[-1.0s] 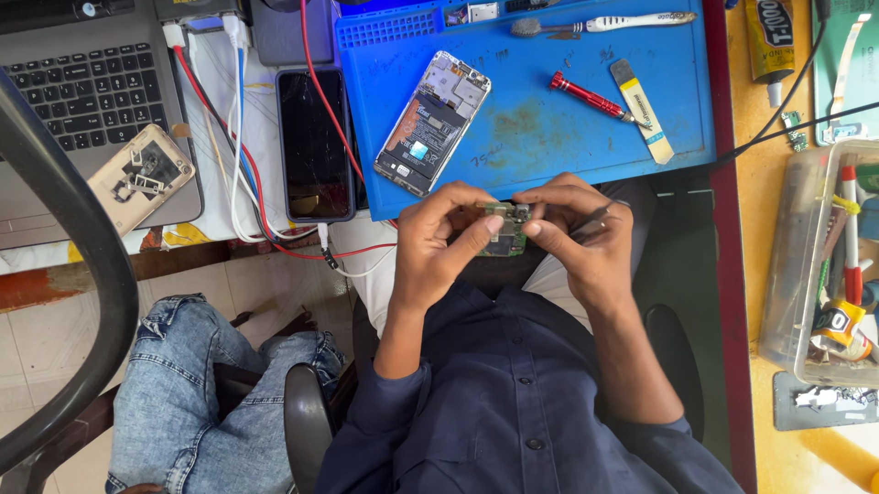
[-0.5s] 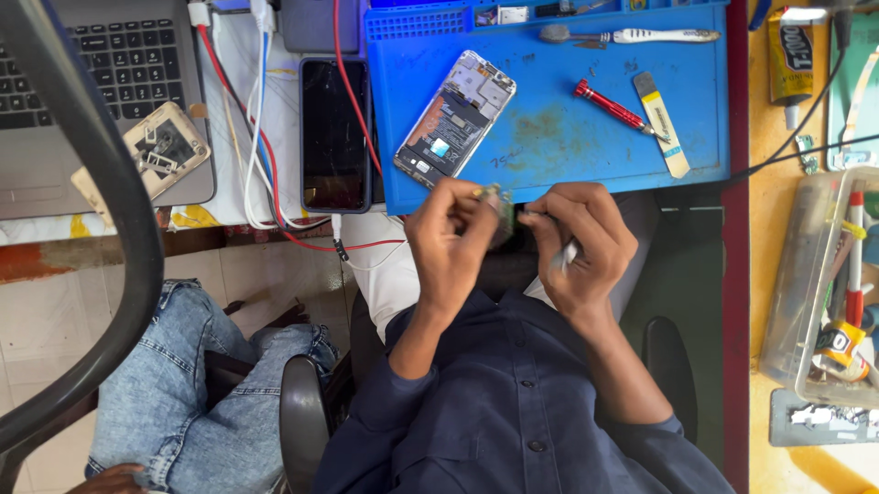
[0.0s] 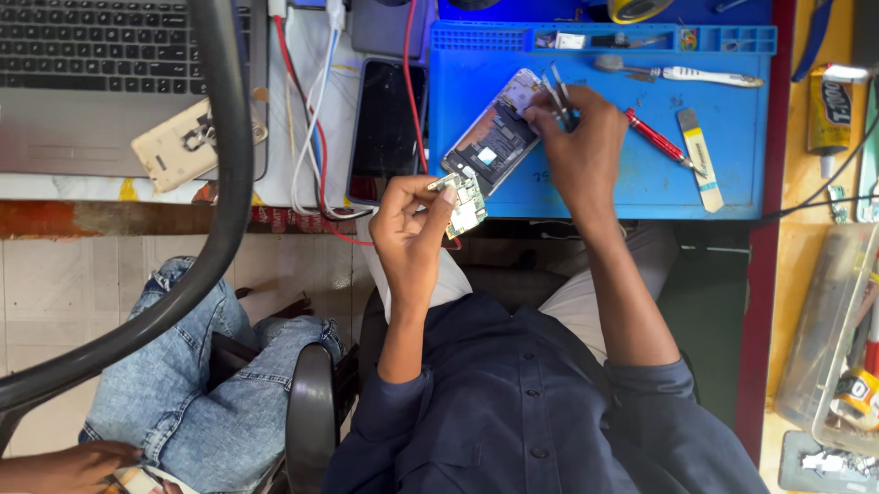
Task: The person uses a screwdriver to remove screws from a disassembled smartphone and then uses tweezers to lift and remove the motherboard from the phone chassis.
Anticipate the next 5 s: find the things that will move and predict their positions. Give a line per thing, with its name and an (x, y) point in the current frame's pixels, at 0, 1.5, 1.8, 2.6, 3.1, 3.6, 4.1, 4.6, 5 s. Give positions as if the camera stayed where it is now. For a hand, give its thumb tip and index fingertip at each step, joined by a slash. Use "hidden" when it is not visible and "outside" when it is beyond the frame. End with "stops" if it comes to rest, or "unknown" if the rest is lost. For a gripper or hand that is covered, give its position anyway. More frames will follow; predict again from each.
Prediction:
phone motherboard: (460, 202) (539, 213) (546, 218) (554, 213) (560, 218) (582, 195) (585, 157) (572, 190) (571, 190)
curved metal tweezers: (559, 99) (627, 231) (637, 215) (581, 301) (598, 319) (643, 220) (627, 223) (620, 246) (615, 248)
left hand: (451, 191)/(443, 185) (521, 220)/(511, 201) (515, 219)/(515, 214) (518, 217)/(533, 202) (533, 224)/(538, 212) (575, 169)/(604, 158) (579, 196)/(572, 136) (557, 215)/(567, 166) (562, 219)/(568, 167)
right hand: (532, 107)/(546, 96) (565, 222)/(571, 215) (573, 220)/(577, 213) (561, 243)/(560, 236) (589, 239)/(598, 241) (620, 235)/(640, 203) (625, 246)/(633, 221) (616, 261)/(628, 232) (609, 261)/(620, 231)

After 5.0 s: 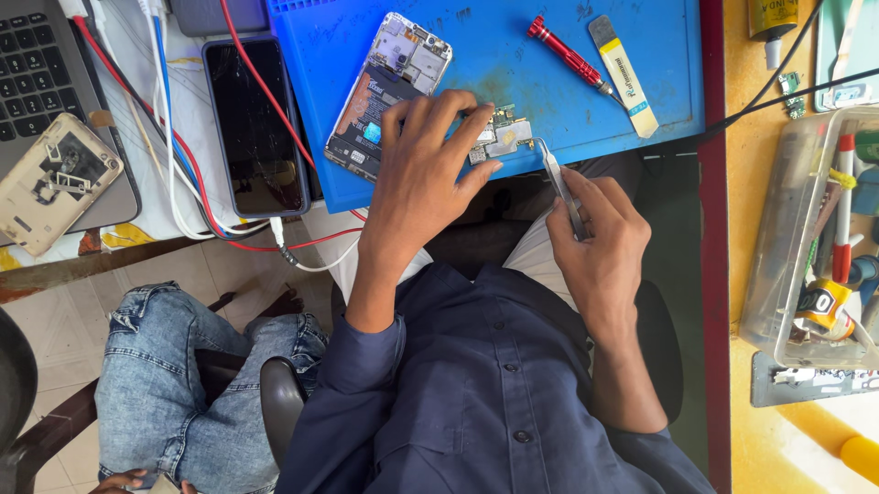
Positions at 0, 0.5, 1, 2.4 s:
curved metal tweezers: (560, 188) (543, 183) (538, 187) (528, 179)
right hand: (557, 204)/(563, 169) (540, 202)/(550, 171) (536, 207)/(542, 172) (526, 204)/(530, 170)

